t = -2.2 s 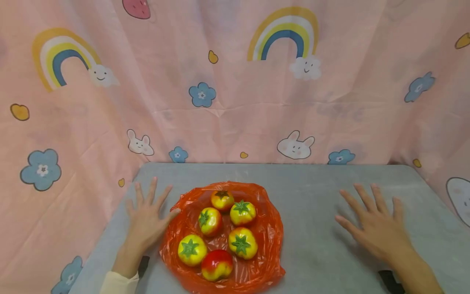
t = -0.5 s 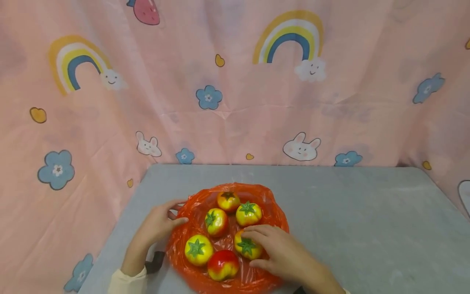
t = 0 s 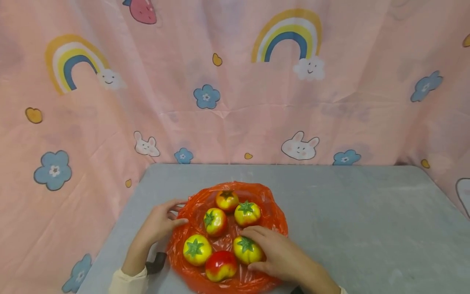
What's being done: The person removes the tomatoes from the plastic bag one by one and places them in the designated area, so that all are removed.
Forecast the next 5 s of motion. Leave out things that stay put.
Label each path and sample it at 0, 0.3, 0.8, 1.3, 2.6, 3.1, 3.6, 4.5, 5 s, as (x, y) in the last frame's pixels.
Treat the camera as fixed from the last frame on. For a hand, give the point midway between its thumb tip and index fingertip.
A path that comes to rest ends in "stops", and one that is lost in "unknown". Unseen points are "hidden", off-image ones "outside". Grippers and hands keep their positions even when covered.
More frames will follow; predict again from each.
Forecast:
yellow and red tomato: (248, 250) (248, 248) (248, 248) (248, 248) (255, 242) (273, 223) (292, 203) (302, 206) (306, 207)
right hand: (249, 250) (250, 249) (249, 249) (251, 247) (258, 243) (275, 221) (297, 202) (307, 203) (310, 205)

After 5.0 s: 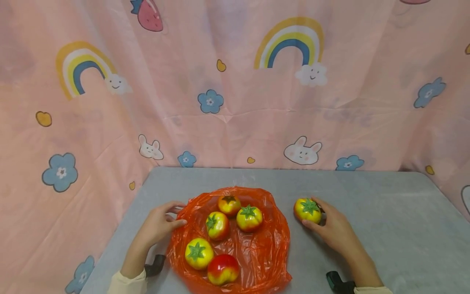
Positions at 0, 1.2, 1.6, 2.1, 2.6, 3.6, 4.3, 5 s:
yellow and red tomato: (223, 270) (223, 270) (223, 270) (223, 270) (220, 272) (231, 265) stops
right hand: (312, 209) (312, 210) (292, 218) (246, 245) (223, 278) (231, 262) (238, 267) (237, 269)

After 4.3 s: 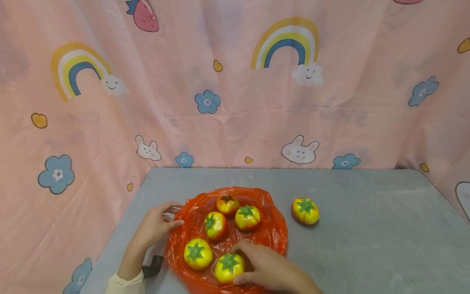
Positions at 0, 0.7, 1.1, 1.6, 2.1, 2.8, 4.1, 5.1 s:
yellow and red tomato: (229, 268) (232, 267) (241, 253) (260, 234) (269, 228) (283, 217) (314, 202) (331, 201)
right hand: (237, 267) (236, 268) (245, 252) (264, 233) (272, 226) (286, 214) (317, 200) (335, 198)

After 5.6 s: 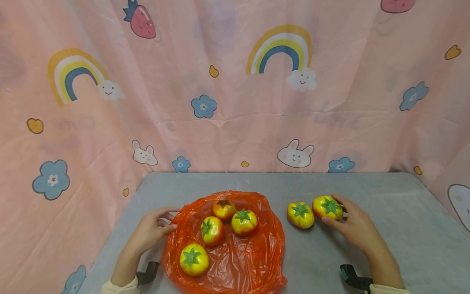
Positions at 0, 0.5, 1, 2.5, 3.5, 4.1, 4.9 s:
right hand: (331, 206) (331, 212) (333, 213) (336, 212) (335, 213) (336, 211) (315, 203)

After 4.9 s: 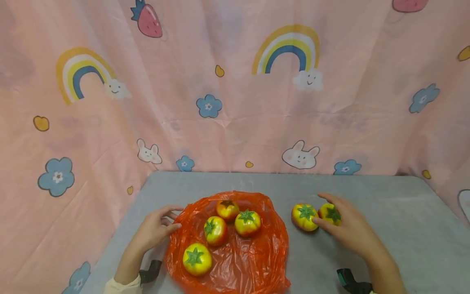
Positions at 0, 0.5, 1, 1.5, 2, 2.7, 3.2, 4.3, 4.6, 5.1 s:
yellow and red tomato: (248, 223) (248, 223) (248, 223) (248, 223) (248, 223) (248, 225) (246, 230) (247, 229) (247, 230) (262, 230)
right hand: (319, 206) (300, 209) (280, 213) (257, 217) (248, 214) (250, 216) (251, 225) (251, 226) (252, 226) (266, 228)

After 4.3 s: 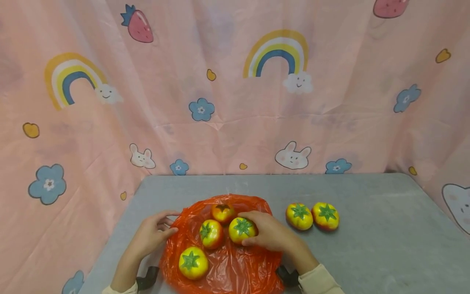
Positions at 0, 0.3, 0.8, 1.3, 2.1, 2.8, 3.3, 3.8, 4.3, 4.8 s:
yellow and red tomato: (242, 230) (243, 231) (257, 230) (273, 233) (286, 232) (312, 218) (332, 212) (352, 209) (358, 212) (355, 217)
right hand: (246, 227) (247, 227) (261, 228) (275, 230) (289, 230) (313, 216) (335, 208) (357, 204) (364, 206) (360, 211)

